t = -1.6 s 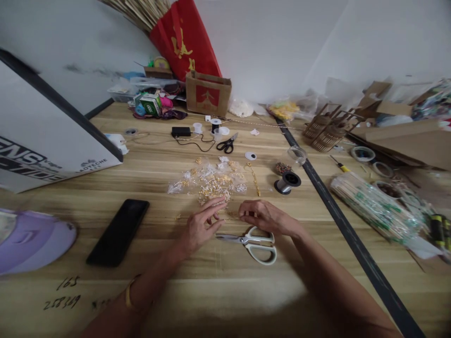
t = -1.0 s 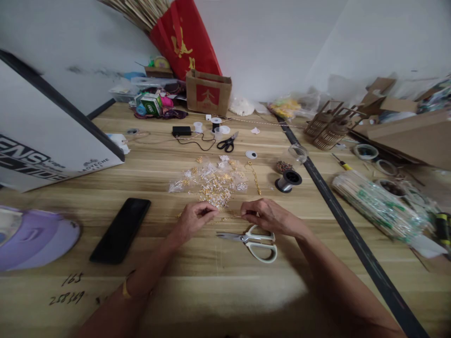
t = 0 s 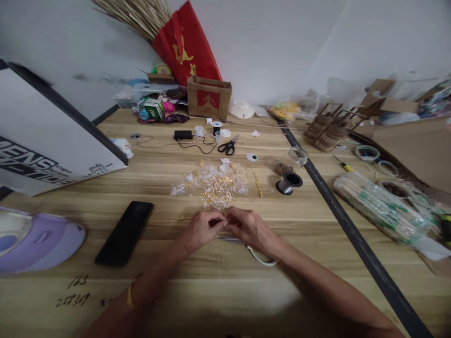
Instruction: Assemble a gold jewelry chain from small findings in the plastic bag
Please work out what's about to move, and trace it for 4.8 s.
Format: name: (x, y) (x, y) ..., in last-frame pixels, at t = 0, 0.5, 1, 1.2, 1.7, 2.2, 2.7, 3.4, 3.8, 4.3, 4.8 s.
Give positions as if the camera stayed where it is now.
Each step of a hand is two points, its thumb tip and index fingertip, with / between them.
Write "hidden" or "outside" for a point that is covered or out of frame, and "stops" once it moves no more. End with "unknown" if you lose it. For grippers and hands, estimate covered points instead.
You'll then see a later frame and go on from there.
clear thread strung with gold beads: (225, 223) (221, 216) (220, 218) stops
left hand: (225, 222)/(227, 226) (216, 218)/(221, 219) (219, 221)/(218, 224) (216, 221)/(217, 225) (213, 223)/(215, 225) (210, 226)/(211, 231) (210, 226)/(212, 230) (211, 225)/(213, 229) (213, 223)/(213, 229) (211, 224)/(214, 227) (212, 223)/(215, 224)

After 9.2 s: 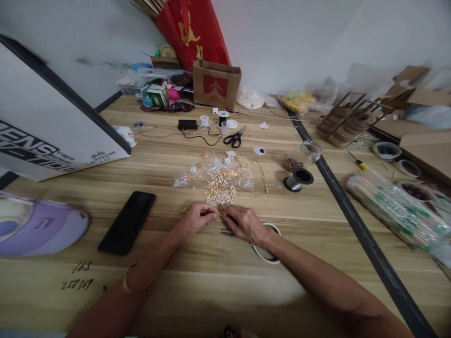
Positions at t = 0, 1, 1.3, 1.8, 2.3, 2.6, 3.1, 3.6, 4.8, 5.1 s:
right hand: (225, 219)/(224, 222) (232, 216)/(221, 206) (229, 214)/(221, 211) (227, 215)/(220, 216) (227, 217)/(220, 217) (226, 217)/(221, 219) stops

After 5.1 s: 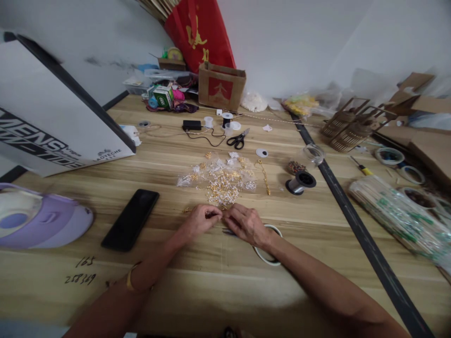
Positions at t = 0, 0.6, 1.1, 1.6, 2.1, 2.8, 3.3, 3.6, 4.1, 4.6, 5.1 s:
white-handled scissors: (258, 242) (258, 242) (258, 242) (258, 242) (258, 242) (258, 242) (258, 242) (259, 241) (283, 255) stops
clear thread strung with gold beads: (223, 216) (223, 216) (223, 216) (222, 214) (221, 212) (230, 217) (235, 217) (238, 219) (242, 216) (244, 217) (243, 220)
left hand: (220, 217)/(222, 220) (219, 219)/(223, 219) (220, 219)/(222, 221) (219, 215)/(220, 218) (210, 213)/(213, 215) (215, 220)/(216, 225) (221, 226)/(223, 232) (226, 229)/(229, 233) (228, 237)/(231, 241) (234, 241)/(235, 247) (231, 244)/(234, 251)
right hand: (227, 220)/(226, 221) (227, 220)/(226, 220) (226, 220)/(225, 221) (227, 219)/(227, 216) (229, 221)/(225, 215) (247, 213)/(245, 215) unknown

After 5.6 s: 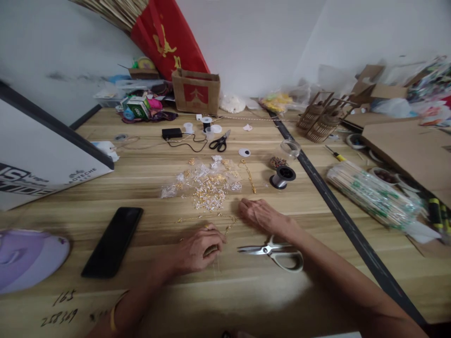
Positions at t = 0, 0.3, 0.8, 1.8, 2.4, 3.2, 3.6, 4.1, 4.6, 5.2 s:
clear thread strung with gold beads: (230, 225) (228, 227) (224, 232) (222, 236) (221, 239) (220, 243) (219, 242) (218, 241) (221, 242) (217, 237)
left hand: (217, 251)/(219, 257) (216, 251)/(218, 255) (213, 251)/(217, 255) (210, 253)/(215, 256) (209, 254)/(215, 258) (204, 253)/(211, 257) (204, 255)/(212, 260) (205, 255)/(211, 259) (208, 259)/(211, 265) (213, 237)/(215, 240)
right hand: (246, 211)/(244, 214) (243, 210)/(242, 212) (237, 216)/(237, 218) (233, 230)/(230, 229) (242, 251)/(243, 252) (246, 253)/(242, 243) (247, 232)/(247, 228) (222, 263)/(220, 259) (217, 306)/(220, 303) (222, 245)/(220, 246)

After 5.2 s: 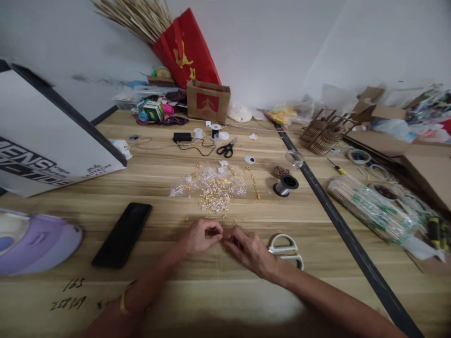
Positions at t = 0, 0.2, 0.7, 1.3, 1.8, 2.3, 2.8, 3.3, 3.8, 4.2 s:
left hand: (219, 236)/(221, 239) (218, 232)/(219, 234) (214, 225)/(215, 227) (214, 227)/(217, 229) (210, 216)/(213, 218) (207, 203)/(208, 206) (206, 201)/(206, 203) (207, 198)/(205, 195) stops
right hand: (228, 244)/(226, 244) (225, 236)/(222, 237) (222, 228)/(218, 228) (224, 228)/(224, 232) (230, 221)/(228, 224) (233, 217)/(231, 220) stops

